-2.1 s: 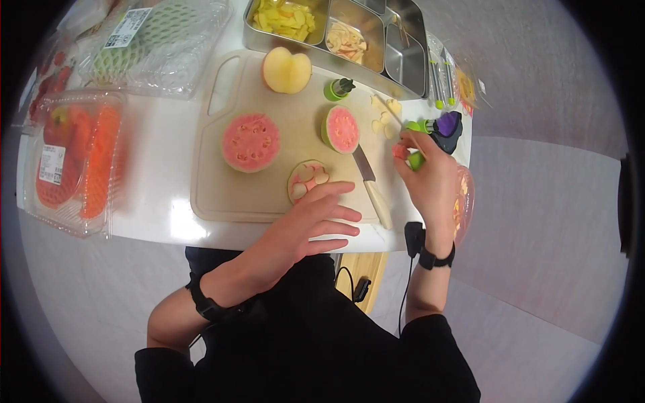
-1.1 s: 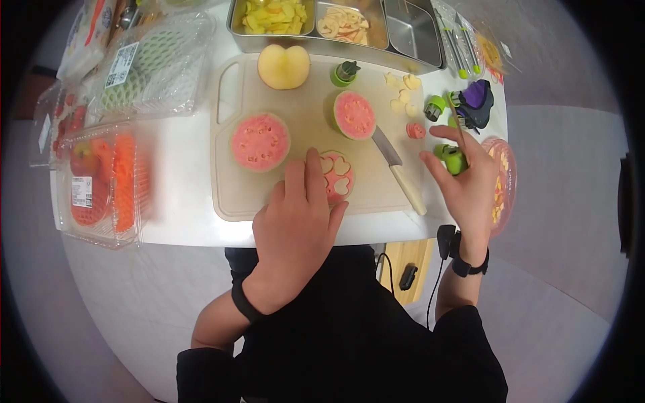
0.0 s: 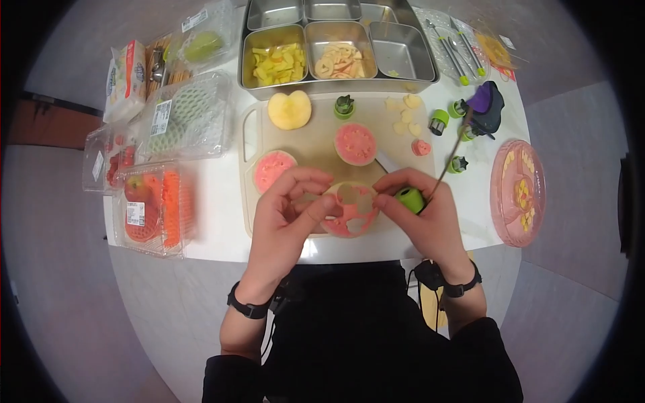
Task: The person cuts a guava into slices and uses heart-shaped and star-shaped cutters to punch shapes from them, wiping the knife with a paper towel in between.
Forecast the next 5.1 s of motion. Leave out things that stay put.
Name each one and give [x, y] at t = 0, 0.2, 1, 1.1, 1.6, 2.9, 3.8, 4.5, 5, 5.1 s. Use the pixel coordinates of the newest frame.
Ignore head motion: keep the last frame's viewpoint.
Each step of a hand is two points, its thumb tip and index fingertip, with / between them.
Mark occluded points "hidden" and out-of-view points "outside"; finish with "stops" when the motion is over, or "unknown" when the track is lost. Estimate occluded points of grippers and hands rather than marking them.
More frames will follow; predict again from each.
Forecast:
guava slice with heart-shaped holes: [350, 210] [348, 199] [322, 210] [326, 209] [347, 202] [343, 192] [330, 193] [337, 194] [334, 198] [336, 199]
pink guava half: [273, 169] [273, 169] [273, 169] [273, 169] [273, 169] [273, 169] [273, 169] [280, 176] [270, 184] [257, 198]
thin wooden skewer: [455, 149] [464, 134] [425, 147] [423, 149] [475, 144] [474, 113] [396, 19] [406, 20] stops
green heart-shaped cutter: [409, 200] [407, 187] [398, 198] [403, 195] [434, 187] [477, 157] stops
left hand: [329, 201]/[325, 178] [319, 200]/[314, 171] [310, 210]/[301, 180] [316, 209]/[310, 181] [331, 208]/[332, 179] [336, 216]/[338, 184] [287, 215]/[272, 182] [297, 194]/[269, 135] [283, 197]/[257, 140] [271, 210]/[240, 157]
right hand: [378, 201]/[376, 187] [374, 185]/[373, 174] [381, 207]/[376, 187] [392, 206]/[384, 182] [437, 197]/[429, 166] [454, 67]/[447, 90] [418, 19]/[427, 7] [342, 212]/[349, 178] [346, 202]/[343, 185] [345, 200]/[340, 187]

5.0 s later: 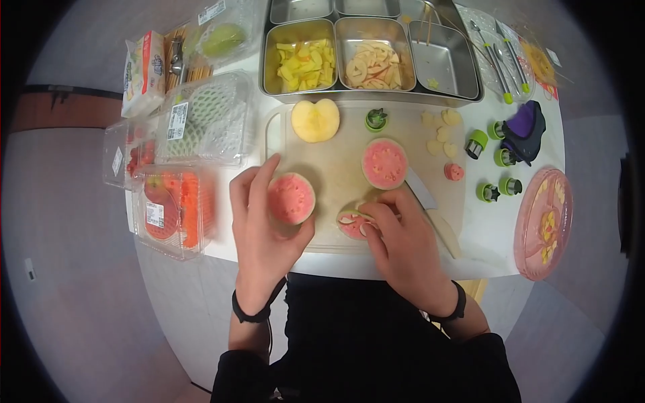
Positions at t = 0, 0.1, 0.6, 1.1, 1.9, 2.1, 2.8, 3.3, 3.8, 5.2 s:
guava slice with heart-shaped holes: [355, 223] [357, 226] [291, 177] [294, 174] [303, 172] stops
pink guava half: [290, 198] [276, 212] [256, 234] [268, 232] [315, 230] [334, 228] [354, 232] [362, 231] stops
knife with cream handle: [429, 207] [429, 207] [429, 207] [429, 207] [429, 207] [429, 207] [453, 229] [402, 259] [384, 257] [380, 253]
left hand: [303, 215]/[277, 158] [290, 227]/[258, 175] [270, 249]/[235, 203] [280, 246]/[256, 200] [324, 249]/[301, 193] [341, 246]/[326, 193] [360, 249]/[348, 215] [359, 246]/[354, 222] [365, 246]/[363, 232] [364, 248]/[362, 230]
right hand: [367, 228]/[366, 212] [365, 228]/[362, 217] [296, 168]/[295, 158] [309, 180]/[301, 162] [364, 245]/[366, 210] [419, 240]/[428, 217] [448, 256]/[457, 220] [405, 281]/[407, 243] [402, 292]/[397, 253] [403, 289]/[399, 259]

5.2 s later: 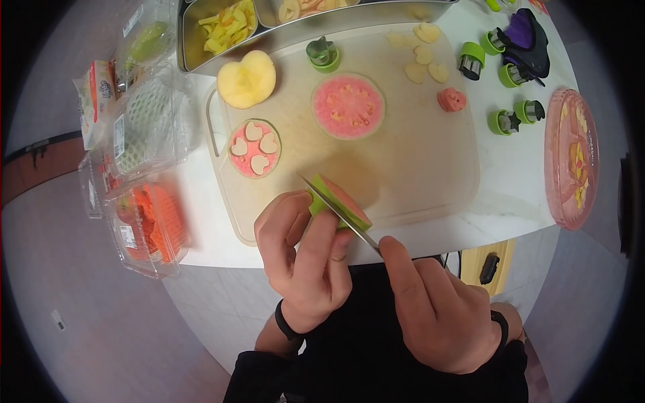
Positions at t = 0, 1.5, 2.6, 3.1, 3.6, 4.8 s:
left hand: [341, 231]/[330, 206] [344, 224]/[334, 205] [340, 226]/[327, 206] [339, 224]/[321, 199] [340, 225]/[318, 202] [338, 228]/[315, 206]
right hand: [411, 278]/[395, 239] [393, 262]/[397, 236] [390, 267]/[387, 232] [374, 268]/[394, 260] [377, 272]/[394, 269] [377, 264]/[395, 273]

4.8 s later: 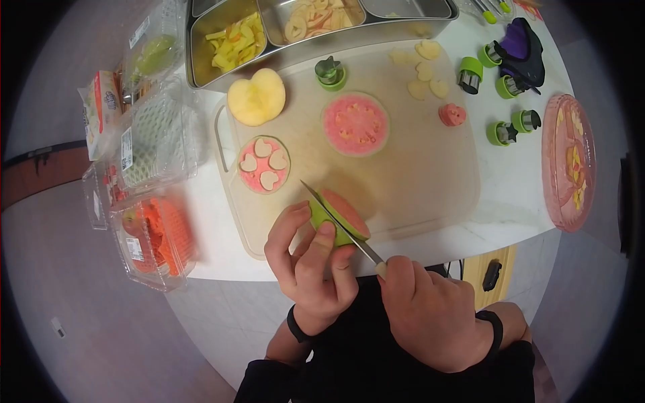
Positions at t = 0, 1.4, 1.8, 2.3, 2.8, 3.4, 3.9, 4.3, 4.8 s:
pink guava half: [334, 218] [333, 212] [326, 211] [326, 211] [352, 222] [346, 222] [346, 220] [345, 219] [336, 212]
round pink guava slice: hidden hidden hidden hidden [355, 215] [350, 215] [348, 213] [346, 211] [339, 201]
knife with cream handle: [363, 248] [352, 238] [351, 233] [354, 231] [371, 245] [369, 253] [371, 251] [369, 245] [362, 231]
left hand: [347, 241]/[327, 220] [335, 233]/[305, 207] [331, 229]/[306, 207] [331, 227]/[298, 196] [362, 242]/[327, 209] [356, 239]/[320, 208] [355, 238]/[316, 203] [350, 239]/[310, 200] [332, 220]/[302, 183]
right hand: [385, 274]/[402, 282] [380, 259]/[396, 275] [382, 254]/[389, 264] [377, 249]/[386, 255] [395, 264]/[409, 282] [383, 269]/[404, 286] [388, 266]/[404, 281] [381, 255]/[397, 271] [385, 249]/[391, 262]

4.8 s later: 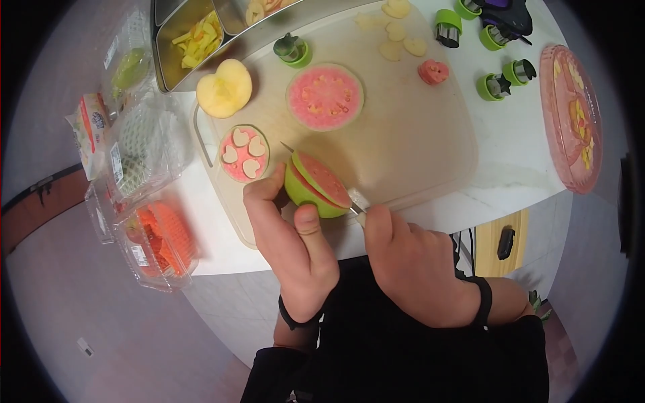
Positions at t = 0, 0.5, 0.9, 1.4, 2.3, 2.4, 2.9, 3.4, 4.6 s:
pink guava half: [310, 191] [325, 207] [320, 205] [313, 197] [256, 210] [256, 207] [255, 208] [267, 212] [267, 212]
round pink guava slice: [322, 179] [335, 194] [328, 192] [352, 199] [377, 171] stops
knife with cream handle: [356, 209] [368, 223] [368, 224] [375, 216] [445, 167] [464, 157] [443, 132] [432, 116] [432, 116]
green star-shaped cutter: [494, 87] [494, 87] [494, 87] [494, 87] [494, 87] [494, 87] [494, 87] [494, 87] [378, 178]
left hand: [307, 200]/[278, 167] [356, 222]/[295, 177] [353, 220]/[282, 180] [333, 218]/[271, 174] [254, 235]/[222, 202] [253, 233]/[222, 202] [259, 235]/[220, 204] [364, 217]/[339, 177] [342, 219]/[329, 184]
right hand: [379, 225]/[387, 238] [395, 240]/[400, 253] [394, 236]/[399, 249] [396, 233]/[401, 239] [465, 207]/[458, 175] [477, 192]/[473, 155] [462, 160]/[467, 130] [486, 109]/[499, 82] [383, 196]/[366, 150]

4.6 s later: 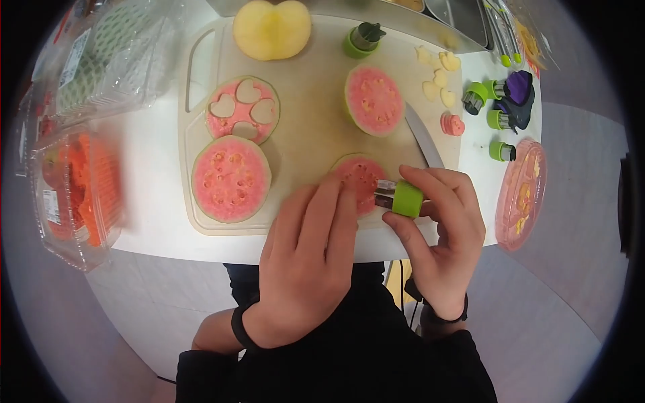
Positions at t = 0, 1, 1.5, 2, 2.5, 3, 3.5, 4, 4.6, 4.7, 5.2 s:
green star-shaped cutter: [399, 197] [362, 180] [359, 179] [355, 175] stops
left hand: [334, 225]/[345, 187] [341, 231]/[338, 197] [341, 228]/[335, 196] [330, 231]/[334, 199] [330, 231]/[328, 211] [328, 227]/[327, 215] [325, 226]/[326, 215] [328, 223]/[326, 215] [327, 221]/[325, 213] [327, 222]/[325, 213] [330, 220]/[329, 209]
right hand: [389, 215]/[405, 170] [364, 196]/[369, 162] [360, 196]/[365, 161] [355, 191]/[362, 158] [352, 193]/[361, 157] [349, 195]/[366, 157] [348, 191]/[363, 169] [353, 193]/[365, 175] [351, 195]/[366, 183] stops

